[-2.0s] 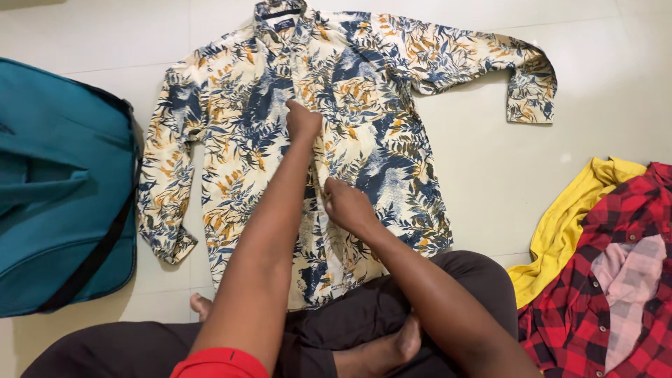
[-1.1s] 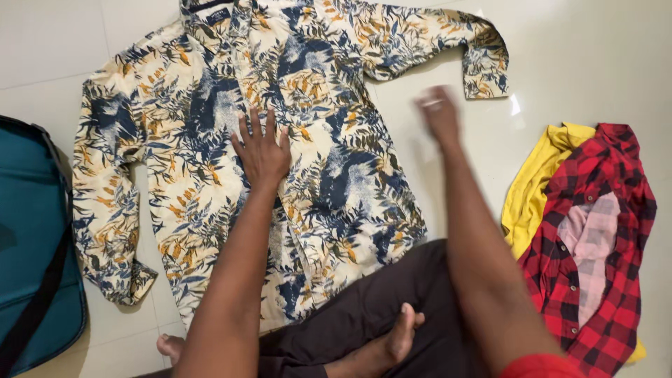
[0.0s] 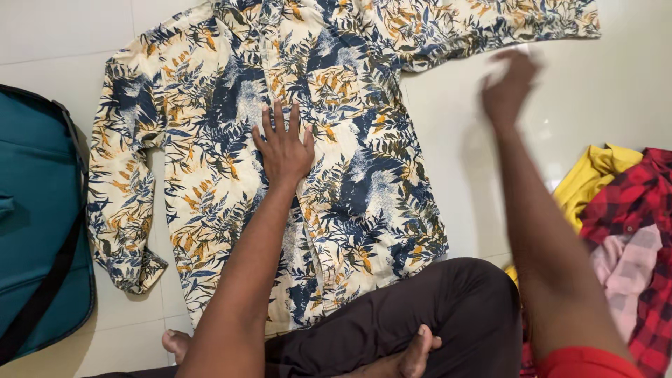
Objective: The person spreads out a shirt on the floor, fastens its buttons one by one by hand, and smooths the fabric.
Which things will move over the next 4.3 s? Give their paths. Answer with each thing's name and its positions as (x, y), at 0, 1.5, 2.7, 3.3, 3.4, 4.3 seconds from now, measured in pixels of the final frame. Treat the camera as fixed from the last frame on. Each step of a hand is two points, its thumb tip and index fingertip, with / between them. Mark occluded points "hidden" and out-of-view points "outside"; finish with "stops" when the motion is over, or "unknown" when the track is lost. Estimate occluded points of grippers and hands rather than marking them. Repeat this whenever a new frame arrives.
cream shirt with blue and orange leaf print: (289, 132) (287, 134) (282, 139) (286, 137) (290, 143) (291, 148)
left hand: (309, 129)/(293, 103) (310, 124)/(288, 99) (155, 130)/(139, 106) (182, 167)/(150, 154) (194, 181)/(162, 180) (176, 162)/(167, 144)
right hand: (490, 79)/(496, 65) (345, 107)/(350, 81) (326, 137)/(331, 109) (332, 134)/(338, 107) (332, 136)/(337, 108) (332, 193)/(338, 174)

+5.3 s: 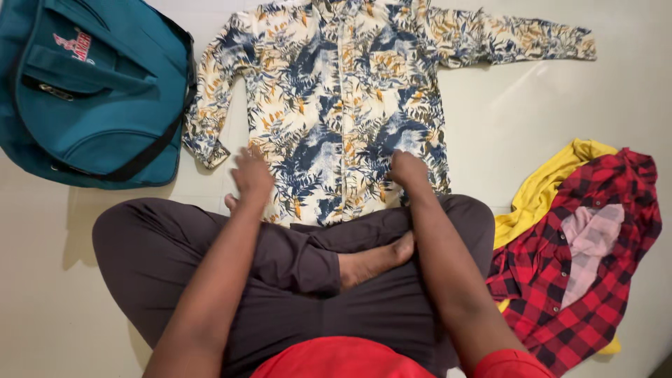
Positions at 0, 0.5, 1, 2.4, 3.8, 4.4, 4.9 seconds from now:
left hand: (266, 175)/(249, 142) (330, 173)/(331, 169) (328, 176)/(333, 172) (338, 176)/(337, 176) stops
right hand: (385, 175)/(397, 162) (350, 175)/(360, 174) (346, 172)/(351, 163) (351, 173)/(353, 171) (349, 173)/(346, 170) (346, 174)/(348, 175) (343, 175)/(346, 176)

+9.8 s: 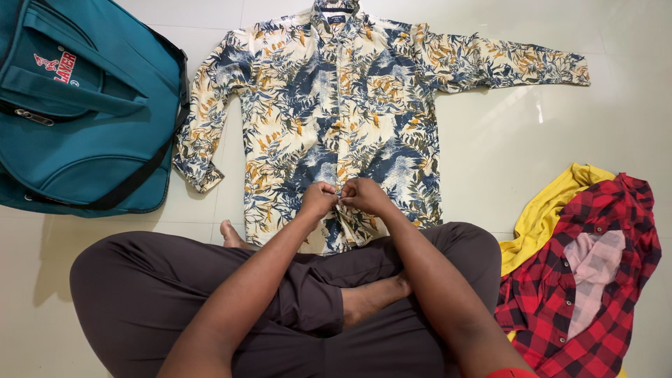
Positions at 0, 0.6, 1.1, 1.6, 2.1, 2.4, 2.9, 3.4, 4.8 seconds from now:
left hand: (335, 198)/(335, 195) (333, 191)/(329, 191) (333, 220)/(309, 167) (346, 239)/(336, 180) (323, 233)/(319, 176) (325, 232)/(315, 172) (335, 188)/(328, 175) (336, 178)/(332, 175) (338, 173)/(334, 170)
right hand: (343, 202)/(344, 199) (347, 197)/(353, 189) (392, 200)/(417, 152) (371, 183)/(382, 177) (368, 197)/(363, 198) (387, 195)/(411, 147) (355, 171)/(360, 169) (339, 176)/(340, 170) (345, 180)/(341, 178)

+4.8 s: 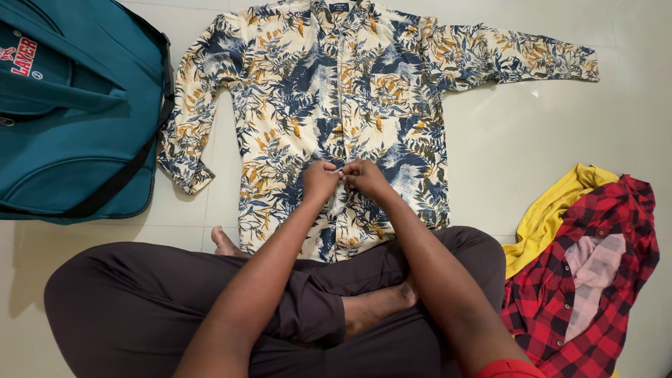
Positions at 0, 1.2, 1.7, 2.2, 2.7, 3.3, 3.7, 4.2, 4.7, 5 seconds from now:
right hand: (345, 180)/(341, 177) (351, 172)/(349, 167) (345, 175)/(349, 166) (346, 172)/(346, 171) (341, 172)/(341, 172) (342, 170)/(342, 170) (343, 169)/(342, 169) (344, 168)/(342, 169) (346, 163)/(342, 167) (343, 169)/(343, 169)

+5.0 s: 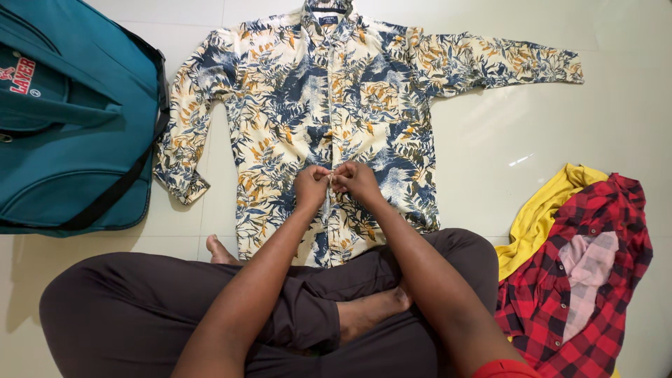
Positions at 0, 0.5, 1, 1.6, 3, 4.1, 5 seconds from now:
cream shirt with blue and orange leaf print: (331, 129) (331, 129) (332, 128) (330, 127) (334, 140) (332, 153) (330, 152)
left hand: (329, 176)/(327, 174) (330, 173)/(330, 174) (330, 173)/(327, 174) (330, 173)/(328, 172) (315, 210)/(283, 156) (309, 175)/(297, 164) (323, 173)/(322, 167)
right hand: (336, 176)/(336, 177) (336, 178)/(337, 177) (336, 179)/(337, 177) (337, 177)/(336, 173) (377, 204)/(406, 154) (354, 164)/(363, 154) (332, 175)/(331, 166)

